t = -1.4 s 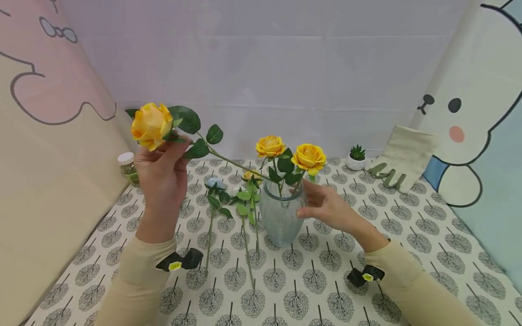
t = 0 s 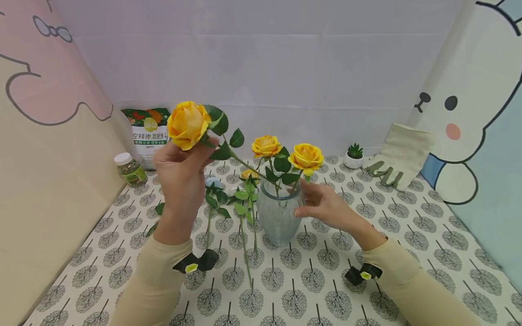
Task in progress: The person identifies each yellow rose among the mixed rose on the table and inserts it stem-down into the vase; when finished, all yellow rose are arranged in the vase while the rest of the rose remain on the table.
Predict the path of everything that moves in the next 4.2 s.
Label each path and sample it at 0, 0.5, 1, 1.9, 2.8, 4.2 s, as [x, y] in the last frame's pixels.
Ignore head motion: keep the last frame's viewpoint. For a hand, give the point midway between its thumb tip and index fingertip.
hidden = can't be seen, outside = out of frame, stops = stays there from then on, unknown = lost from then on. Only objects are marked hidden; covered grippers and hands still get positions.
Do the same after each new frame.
yellow rose with leafy stem: [188, 125] [204, 125] [224, 135] [256, 152] stops
left hand: [206, 134] [219, 140] [236, 149] [264, 165] [258, 166] [252, 181]

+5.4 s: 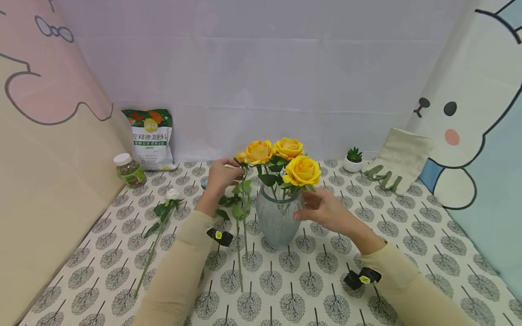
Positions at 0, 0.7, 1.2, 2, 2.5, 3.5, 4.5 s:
yellow rose with leafy stem: [241, 158] [226, 143] [207, 138] [200, 137] [183, 127] [144, 124] [190, 133]
left hand: [241, 169] [228, 155] [218, 149] [211, 150] [196, 144] [166, 134] [206, 143]

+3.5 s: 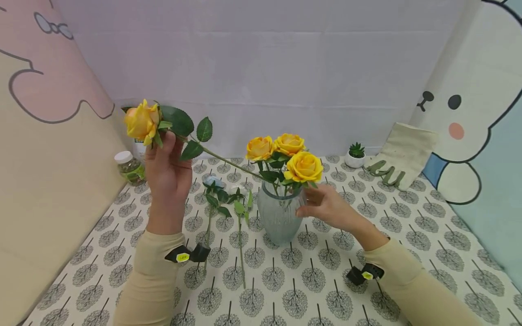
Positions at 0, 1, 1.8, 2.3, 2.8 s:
yellow rose with leafy stem: [143, 121] [190, 130] [219, 135] [238, 140] [260, 155]
left hand: [166, 131] [206, 140] [230, 145] [248, 151] [263, 166]

